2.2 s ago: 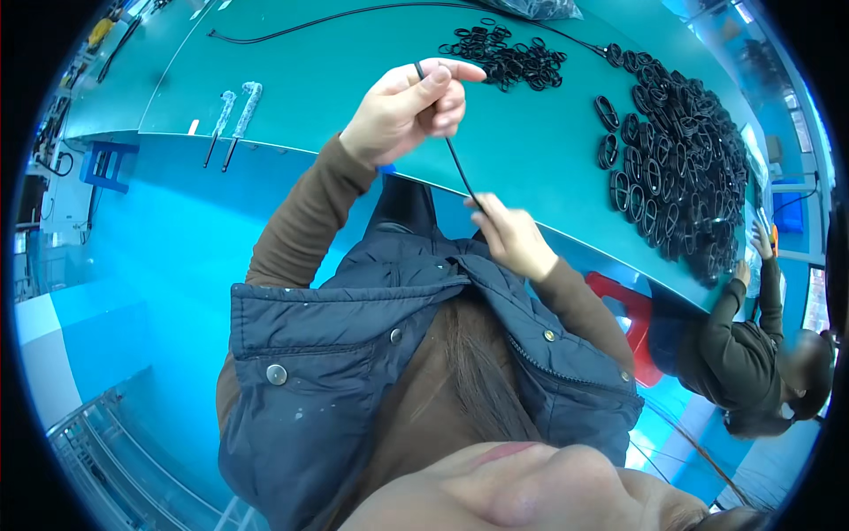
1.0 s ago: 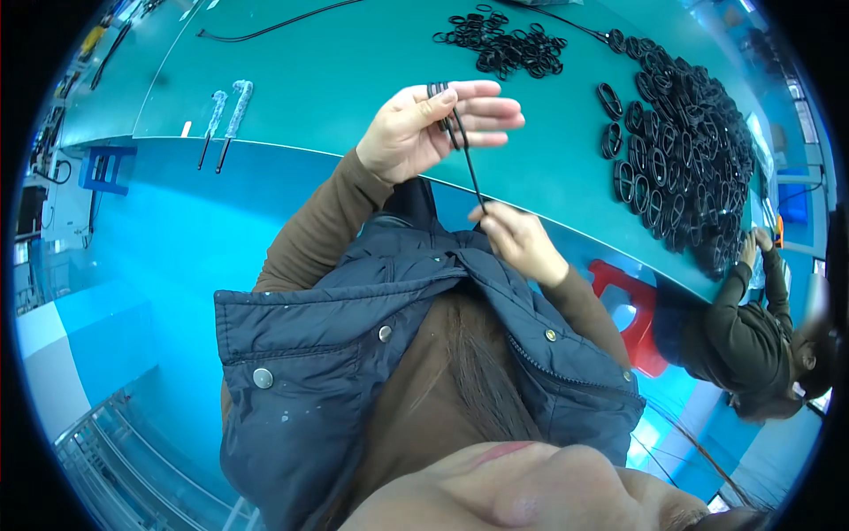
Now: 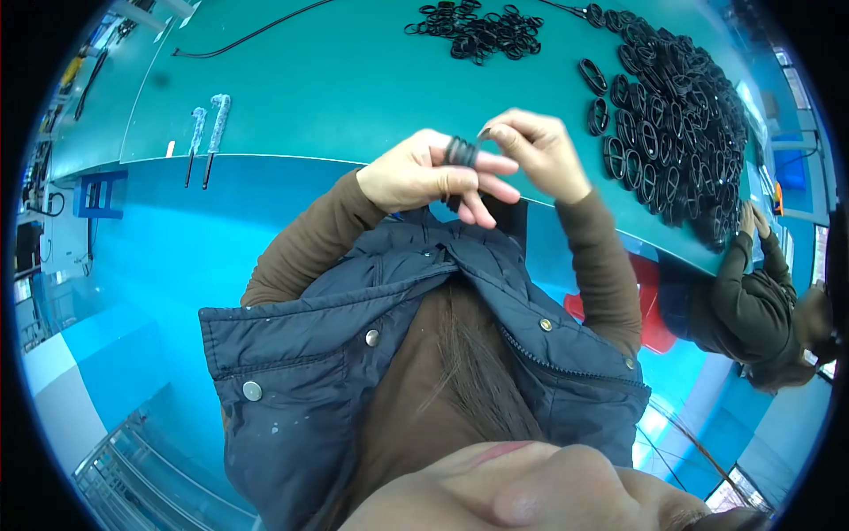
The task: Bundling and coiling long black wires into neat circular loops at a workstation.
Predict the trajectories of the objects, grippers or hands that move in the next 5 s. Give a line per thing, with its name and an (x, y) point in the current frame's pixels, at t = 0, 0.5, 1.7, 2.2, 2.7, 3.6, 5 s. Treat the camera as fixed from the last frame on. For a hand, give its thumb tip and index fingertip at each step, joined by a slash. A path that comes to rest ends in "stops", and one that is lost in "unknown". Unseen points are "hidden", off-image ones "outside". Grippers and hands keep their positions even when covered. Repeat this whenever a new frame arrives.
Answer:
long black cable: (459, 159) (460, 148) (413, 90) (406, 77) (446, 109) (450, 123) (456, 133)
left hand: (471, 180)/(506, 170) (479, 156)/(500, 134) (422, 84)/(440, 46) (426, 79)/(439, 36) (462, 121)/(479, 93) (455, 125)/(482, 110) (479, 137)/(509, 117)
right hand: (493, 132)/(486, 135) (524, 130)/(520, 122) (513, 170)/(513, 160) (495, 148)/(494, 136) (498, 116)/(485, 102) (504, 87)/(454, 99) (500, 125)/(495, 87)

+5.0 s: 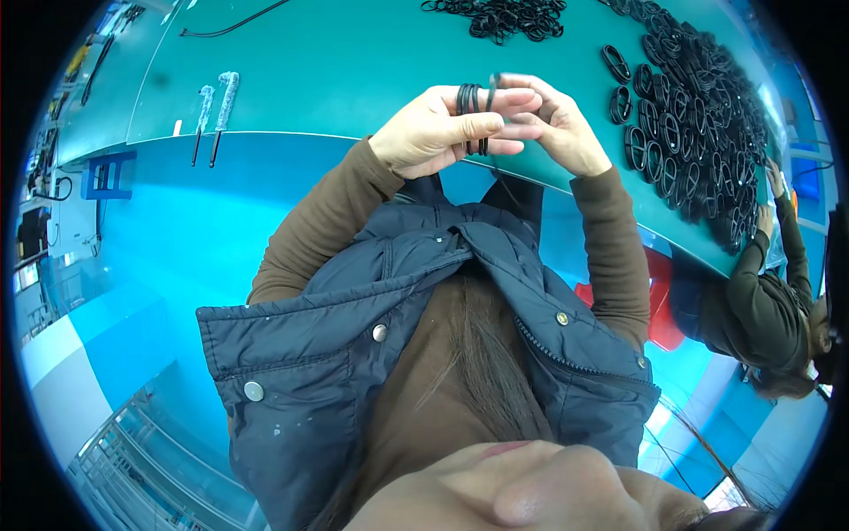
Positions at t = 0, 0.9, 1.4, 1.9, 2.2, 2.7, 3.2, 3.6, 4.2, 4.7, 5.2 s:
long black cable: (474, 113) (454, 86) (436, 73) (474, 119) (467, 115) (439, 64) (464, 111) (474, 116) (457, 76) (446, 71) (426, 60)
left hand: (499, 117)/(531, 98) (473, 83)/(496, 53) (454, 67)/(467, 37) (489, 122)/(512, 99) (489, 116)/(519, 102) (451, 55)/(470, 32) (477, 101)/(504, 90) (492, 111)/(521, 97) (477, 77)/(491, 56) (462, 66)/(475, 52) (437, 49)/(447, 25)
right hand: (520, 107)/(516, 67) (534, 181)/(524, 164) (532, 200)/(521, 184) (528, 76)/(522, 68) (516, 75)/(508, 78) (520, 209)/(512, 194) (507, 75)/(502, 71) (514, 89)/(508, 87) (514, 150)/(515, 139) (498, 106)/(502, 100) (511, 146)/(513, 137)

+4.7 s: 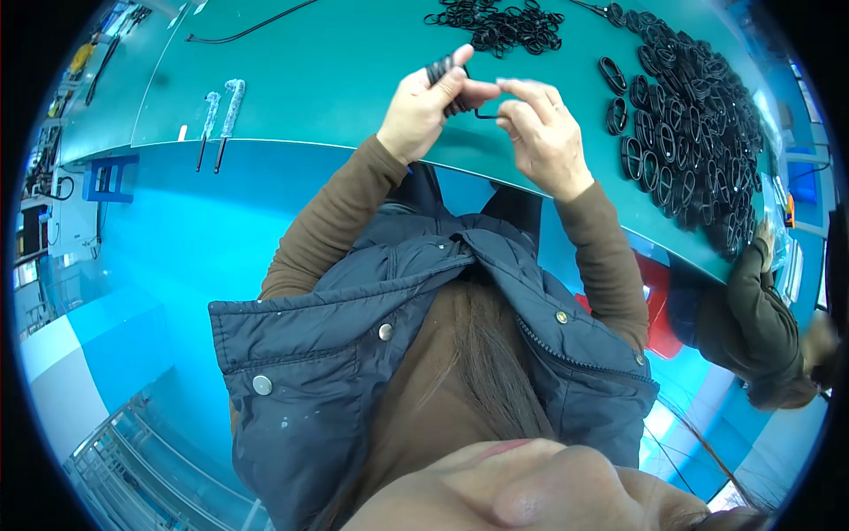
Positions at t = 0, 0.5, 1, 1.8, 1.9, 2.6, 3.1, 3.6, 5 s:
long black cable: (448, 84) (429, 73) (471, 113) (480, 116) (486, 117) (501, 111) (491, 112) (493, 122) (479, 110)
left hand: (465, 79)/(477, 65) (441, 62)/(450, 39) (482, 117)/(499, 106) (501, 134)/(512, 133) (502, 144)/(512, 140) (488, 133)/(493, 127) (498, 139)/(505, 148) (499, 147)/(508, 157) (482, 127)/(494, 131)
right hand: (499, 118)/(502, 112) (510, 157)/(512, 148) (499, 98)/(493, 90) (483, 125)/(457, 90) (488, 123)/(459, 94) (480, 101)/(477, 99) (509, 118)/(491, 87) (510, 113)/(498, 91) (510, 128)/(506, 100)

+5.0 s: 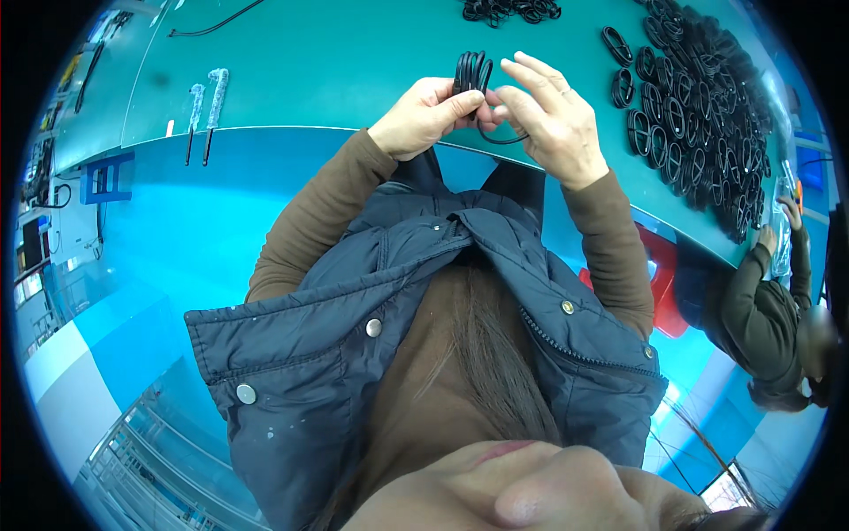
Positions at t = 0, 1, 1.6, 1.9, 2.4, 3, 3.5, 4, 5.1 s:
long black cable: (472, 82) (505, 119) (501, 135) (498, 130) (467, 104) (500, 132) (465, 85) (439, 75) (472, 94)
left hand: (477, 100)/(490, 104) (499, 146)/(509, 151) (475, 105)/(492, 123) (502, 125)/(516, 146) (479, 108)/(493, 131) (502, 130)/(529, 160) (463, 60)/(501, 47) (440, 54)/(462, 39) (462, 64)/(503, 68)
right hand: (506, 101)/(501, 71) (514, 127)/(490, 99) (502, 121)/(495, 118) (497, 118)/(492, 114) (584, 187)/(588, 163) (513, 129)/(506, 109) (519, 184)/(516, 173) (537, 206)/(538, 197) (490, 119)/(493, 98)

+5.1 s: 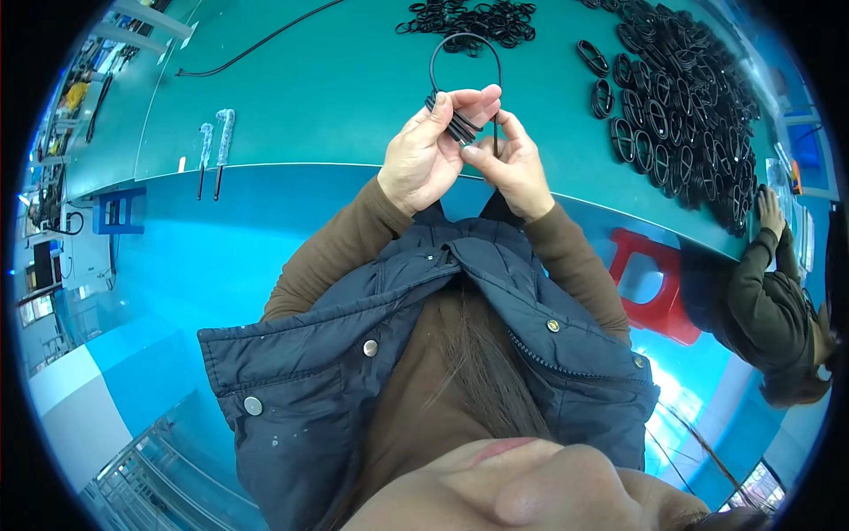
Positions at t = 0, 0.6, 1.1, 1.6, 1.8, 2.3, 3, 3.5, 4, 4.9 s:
long black cable: (454, 122) (453, 130) (454, 129) (441, 124) (466, 141) (507, 238) (410, 62) (473, 167) (445, 97) (473, 134)
left hand: (441, 95)/(478, 94) (441, 104)/(474, 110) (445, 110)/(476, 111) (432, 101)/(465, 104) (462, 126)/(501, 130) (510, 246)/(544, 247) (407, 46)/(439, 19) (482, 169)/(516, 164) (455, 85)/(475, 60) (483, 137)/(505, 127)
right hand: (474, 144)/(475, 124) (473, 155)/(477, 143) (477, 153)/(481, 133) (489, 160)/(491, 148) (527, 122)/(525, 122) (542, 87)/(545, 93) (537, 209)/(540, 203) (513, 91)/(515, 91) (526, 181)/(520, 170) (516, 100)/(467, 102)

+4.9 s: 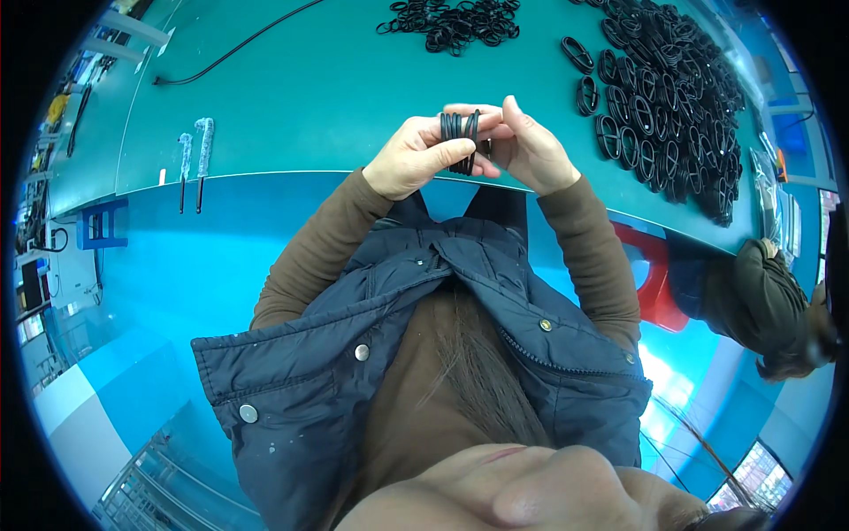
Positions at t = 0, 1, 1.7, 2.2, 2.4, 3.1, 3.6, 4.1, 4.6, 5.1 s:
long black cable: (459, 138) (471, 132) (478, 118) (470, 125) (464, 133) (413, 62) (425, 63) (439, 54) (434, 41) (418, 36)
small black rubber band: hidden hidden hidden hidden hidden hidden (467, 51) (465, 72) (475, 68) (485, 65)
left hand: (470, 142)/(492, 130) (471, 141)/(485, 141) (487, 153)/(489, 162) (478, 163)/(483, 162) (468, 170)/(473, 169) (430, 74)/(438, 81) (439, 77)/(445, 83) (451, 67)/(458, 66) (441, 57)/(437, 54) (425, 51)/(418, 44)
right hand: (503, 102)/(452, 105) (459, 120)/(453, 119) (474, 113)/(461, 97) (454, 122)/(436, 100) (442, 132)/(422, 110) (475, 63)/(475, 56) (472, 59)/(474, 52) (471, 80)/(471, 85) unknown

